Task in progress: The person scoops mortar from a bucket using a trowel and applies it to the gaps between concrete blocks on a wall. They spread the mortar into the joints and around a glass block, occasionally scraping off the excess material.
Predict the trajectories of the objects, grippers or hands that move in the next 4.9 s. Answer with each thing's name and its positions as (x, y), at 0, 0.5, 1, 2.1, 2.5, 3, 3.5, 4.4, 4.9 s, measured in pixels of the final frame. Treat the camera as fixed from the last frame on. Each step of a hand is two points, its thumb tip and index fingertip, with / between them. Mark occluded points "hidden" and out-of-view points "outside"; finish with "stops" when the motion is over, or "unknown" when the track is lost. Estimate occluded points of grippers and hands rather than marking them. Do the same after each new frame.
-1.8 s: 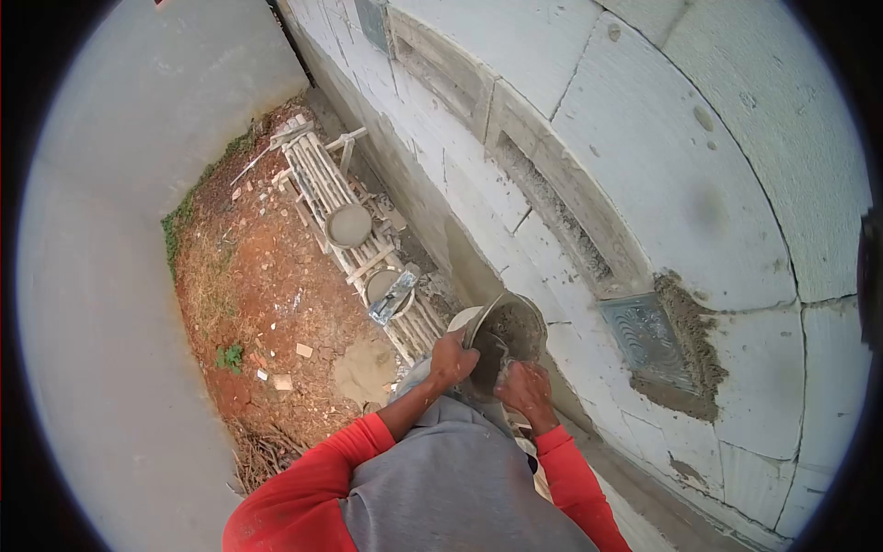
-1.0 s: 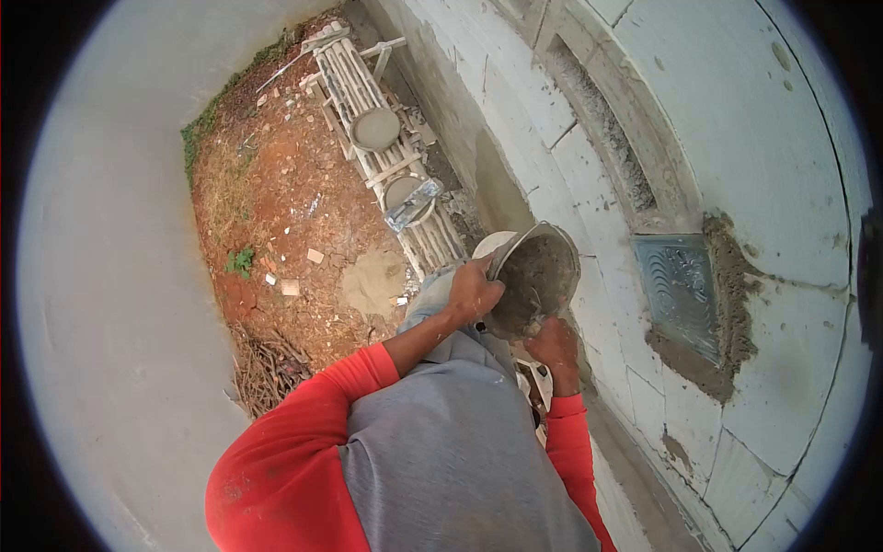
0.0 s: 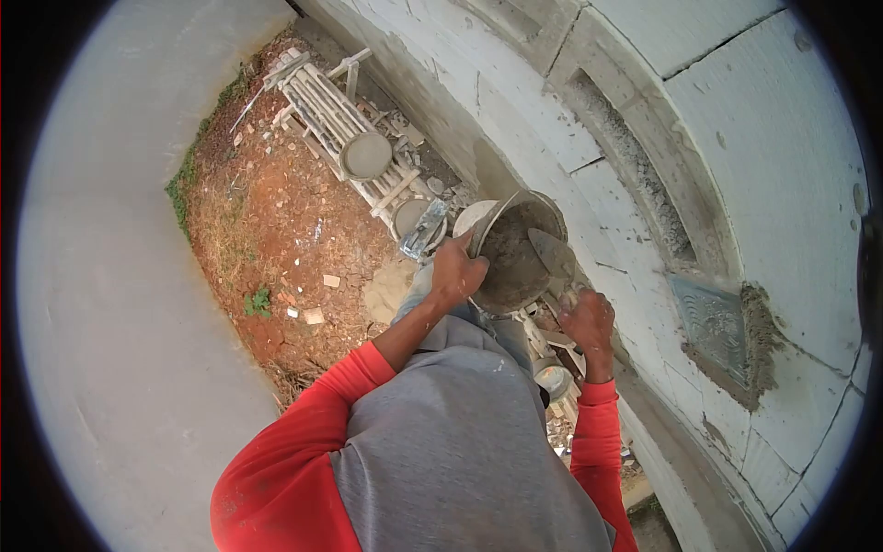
mortar-coated plastic bucket: (513, 250) (460, 178) (436, 163) (431, 157) (415, 154) (371, 167) (333, 199) (331, 204) (322, 223)
wooden-handled masonry trowel: (557, 273) (501, 187) (466, 174) (460, 191) (437, 177) (376, 16) outside outside outside
left hand: (479, 260)/(473, 227) (421, 198)/(422, 171) (400, 187)/(402, 161) (401, 183)/(396, 152) (385, 183)/(382, 159) (349, 197)/(347, 181) (319, 234)/(315, 217) (319, 237)/(315, 225) (312, 255)/(307, 243)
right hand: (562, 302)/(576, 299) (503, 219)/(518, 216) (471, 206)/(486, 197) (473, 216)/(488, 208) (444, 193)/(461, 203) (388, 31)/(416, 28) outside outside outside

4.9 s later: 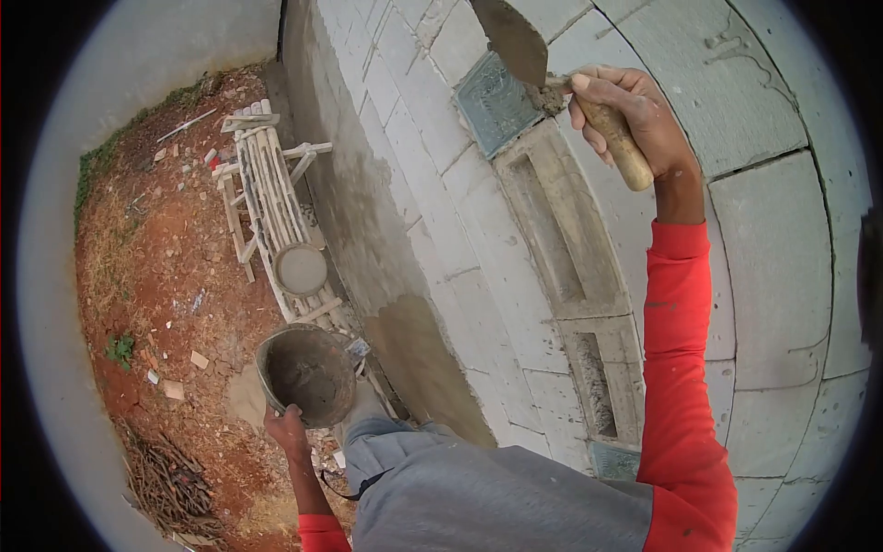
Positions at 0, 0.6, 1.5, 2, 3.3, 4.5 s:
wooden-handled masonry trowel: (550, 79) (559, 121) (548, 44) (583, 51) (588, 102) (531, 37)
right hand: (579, 85)/(571, 107) (560, 119)/(561, 132) (568, 49)/(560, 69) (591, 54)/(596, 70) (615, 109)/(610, 94) (545, 28)/(549, 23)

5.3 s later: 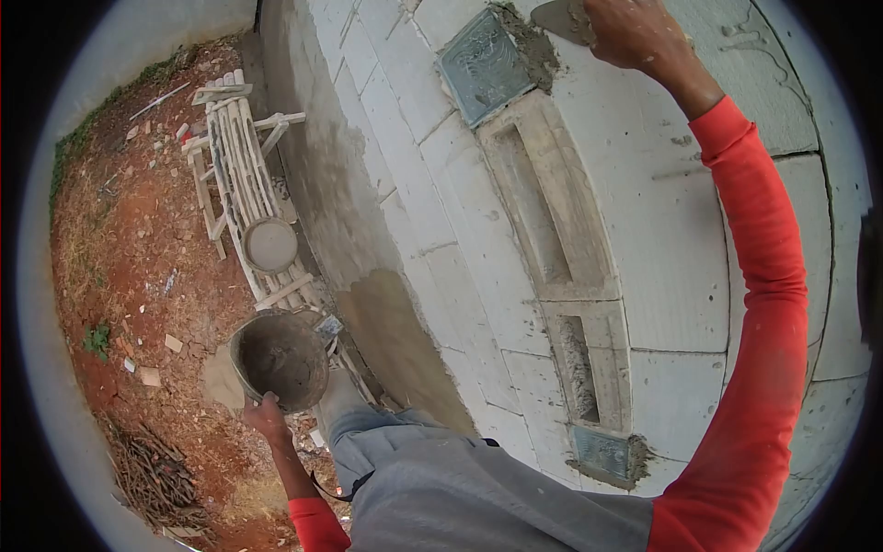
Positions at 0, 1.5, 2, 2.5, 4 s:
mortar-coated plastic bucket: (279, 360) (280, 350) (284, 369) (270, 378) (274, 365)
wooden-handled masonry trowel: (577, 19) (588, 59) (556, 28) outside outside
left hand: (271, 397)/(260, 380) (270, 385)/(260, 368) (275, 401)/(264, 385) (266, 412)/(256, 398) (267, 398)/(253, 381)
right hand: (609, 34)/(608, 28) (619, 59)/(614, 57) (574, 25)/(572, 23) outside (587, 2)/(598, 16)

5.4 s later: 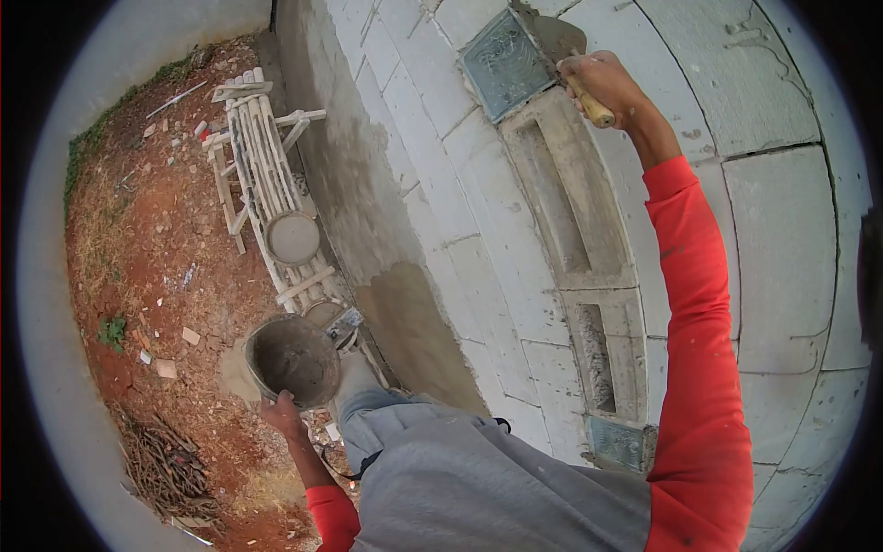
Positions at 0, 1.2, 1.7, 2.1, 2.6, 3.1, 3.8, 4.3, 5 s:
mortar-coated plastic bucket: (292, 362) (290, 373) (292, 383) (295, 372) (293, 365) (296, 361) (283, 363) (290, 349) (303, 345)
wooden-handled masonry trowel: (568, 58) (558, 33) (557, 17) (557, 35) (592, 74) (554, 42) (512, 192) (534, 278) (549, 314)
left hand: (286, 396)/(276, 381) (283, 406)/(269, 389) (289, 416)/(276, 401) (290, 407)/(278, 391) (286, 400)/(272, 382) (284, 392)/(273, 377) (278, 394)/(272, 385) (280, 381)/(271, 368) (292, 380)/(286, 377)
right hand: (561, 64)/(564, 78) (558, 42)/(565, 60) (557, 18)/(566, 31) (560, 33)/(570, 50) (585, 93)/(594, 117) (550, 57)/(563, 76) (504, 230)/(516, 234) (537, 317)/(539, 303) (545, 349)/(550, 338)

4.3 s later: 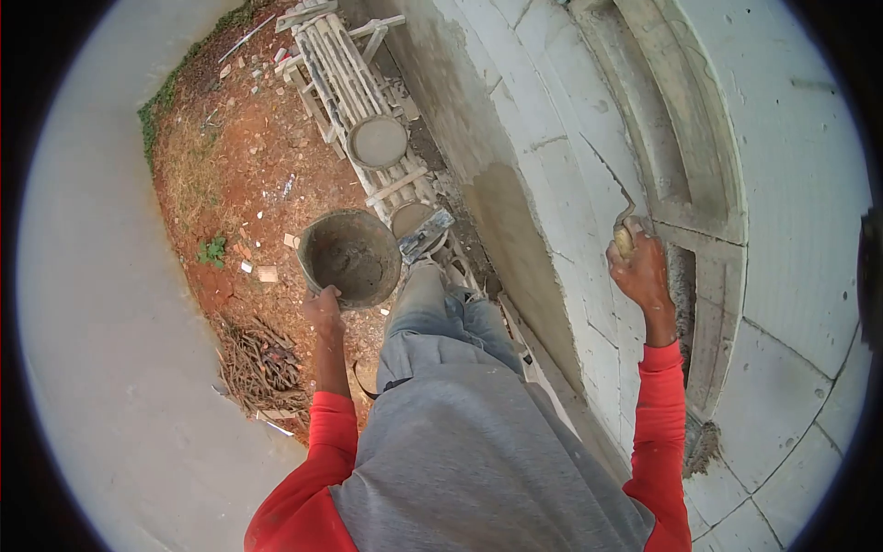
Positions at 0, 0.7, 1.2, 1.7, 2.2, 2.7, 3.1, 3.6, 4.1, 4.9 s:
mortar-coated plastic bucket: (349, 258) (356, 255) (331, 283) (314, 326) (326, 314) (299, 212) (300, 195) (302, 150) (299, 93) (280, 115)
wooden-handled masonry trowel: (622, 197) (633, 248) (643, 131) (632, 120) (621, 110) (611, 102) (609, 100) (603, 106) (610, 121) (595, 87)
left hand: (336, 291)/(329, 277) (341, 292)/(337, 288) (323, 320)/(317, 316) (308, 355)/(310, 353) (327, 350)/(325, 346) (290, 242)/(290, 238) (291, 227)/(288, 227) (289, 175)/(287, 173) (280, 118)/(278, 113) (258, 134)/(256, 134)
right hand: (619, 249)/(625, 232) (621, 293)/(631, 279) (632, 156)/(640, 135) (625, 152)/(635, 131) (633, 154)/(648, 125) (615, 147)/(623, 126) (614, 145)/(619, 128) (608, 144)/(617, 137) (606, 151)/(619, 148) (598, 115)/(608, 115)

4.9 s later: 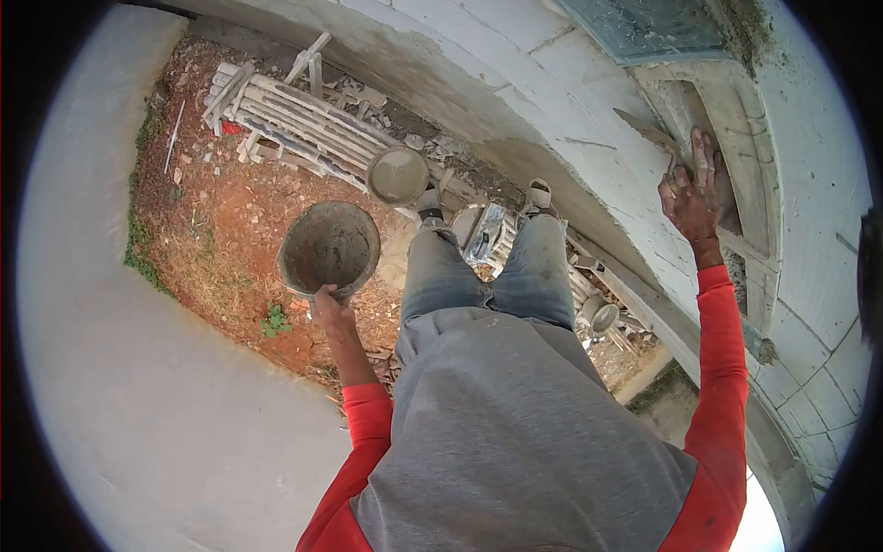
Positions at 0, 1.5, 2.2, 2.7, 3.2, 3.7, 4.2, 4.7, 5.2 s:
mortar-coated plastic bucket: (330, 250) (335, 253) (341, 209) (319, 202) (289, 220) (280, 188) (245, 111) (239, 184) (252, 227)
wooden-handled masonry trowel: (658, 138) (661, 143) (659, 145) (654, 146) (654, 146) (655, 145) (488, 20) outside outside
left hand: (329, 284)/(322, 281) (335, 297)/(321, 289) (336, 259)/(323, 251) (319, 259)/(305, 253) (294, 271)/(292, 270) (274, 227)/(271, 229) (235, 146)/(234, 146) (238, 213)/(240, 213) (257, 253)/(260, 251)
right hand: (670, 177)/(678, 175) (672, 180)/(680, 173) (669, 181)/(677, 168) (665, 182)/(670, 168) (668, 182)/(673, 167) (670, 181)/(677, 176) (470, 61)/(490, 63) outside outside

